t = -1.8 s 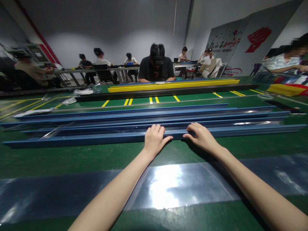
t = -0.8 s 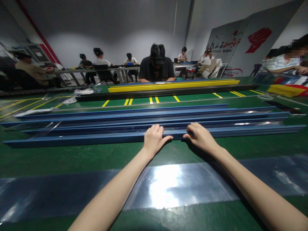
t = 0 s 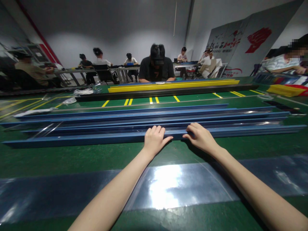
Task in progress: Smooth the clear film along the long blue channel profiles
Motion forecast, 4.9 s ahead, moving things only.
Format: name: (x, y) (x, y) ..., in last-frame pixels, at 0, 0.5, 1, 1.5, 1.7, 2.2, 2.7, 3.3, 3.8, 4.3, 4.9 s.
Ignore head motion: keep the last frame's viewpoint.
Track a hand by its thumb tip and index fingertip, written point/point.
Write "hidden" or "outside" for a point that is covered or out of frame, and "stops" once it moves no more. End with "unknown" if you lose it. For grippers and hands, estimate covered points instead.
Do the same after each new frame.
long blue channel profile with clear film: (160, 135) (160, 135) (162, 136) (169, 135) (174, 135) (182, 134) (182, 134) (181, 134) (188, 134) stops
left hand: (172, 138)/(163, 135) (172, 138)/(163, 135) (172, 138)/(164, 136) (172, 136)/(170, 135) (172, 136)/(170, 134) (171, 137)/(168, 131) (172, 137)/(166, 129) (171, 137)/(166, 129) (171, 137)/(165, 130) (171, 137)/(165, 134) (171, 137)/(164, 134)
right hand: (184, 134)/(187, 134) (178, 137)/(177, 135) (180, 135)/(179, 136) (187, 135)/(186, 136) (190, 134)/(190, 135) (200, 133)/(199, 134) (197, 134)/(194, 133) (184, 134)/(186, 135) (192, 133)/(195, 134) (186, 135)/(186, 133) (181, 135)/(182, 134)

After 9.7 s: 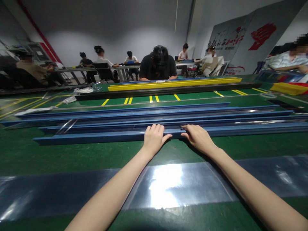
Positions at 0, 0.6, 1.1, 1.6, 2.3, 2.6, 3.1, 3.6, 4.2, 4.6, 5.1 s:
long blue channel profile with clear film: (187, 133) (187, 133) (189, 132) (203, 132) (203, 132) (204, 132) (210, 131) (213, 132) stops
right hand: (182, 134)/(182, 130) (179, 134)/(177, 134) (182, 132)/(179, 134) (195, 132)/(194, 134) (180, 135)/(183, 133) (180, 133)/(184, 134) (187, 132)/(191, 134) (189, 133)/(192, 134) (183, 135)/(180, 131) stops

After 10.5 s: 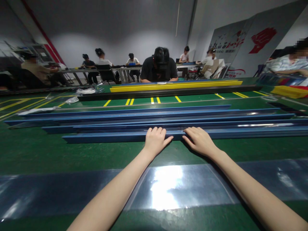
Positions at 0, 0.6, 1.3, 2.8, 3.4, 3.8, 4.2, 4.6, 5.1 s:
left hand: (172, 137)/(164, 136) (172, 137)/(164, 136) (172, 137)/(164, 136) (172, 137)/(164, 135) (172, 138)/(165, 134) (169, 141)/(165, 135) (162, 138)/(156, 134) (153, 138)/(146, 135) (150, 139)/(143, 135)

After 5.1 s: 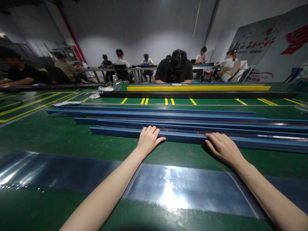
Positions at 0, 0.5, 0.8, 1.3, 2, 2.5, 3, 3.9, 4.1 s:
right hand: (206, 142)/(204, 136) (208, 141)/(207, 138) (192, 135)/(195, 137) (180, 128)/(183, 134) (185, 130)/(189, 137) (189, 131)/(192, 138) (192, 130)/(196, 138) (184, 137)/(184, 137) (183, 138)/(182, 136)

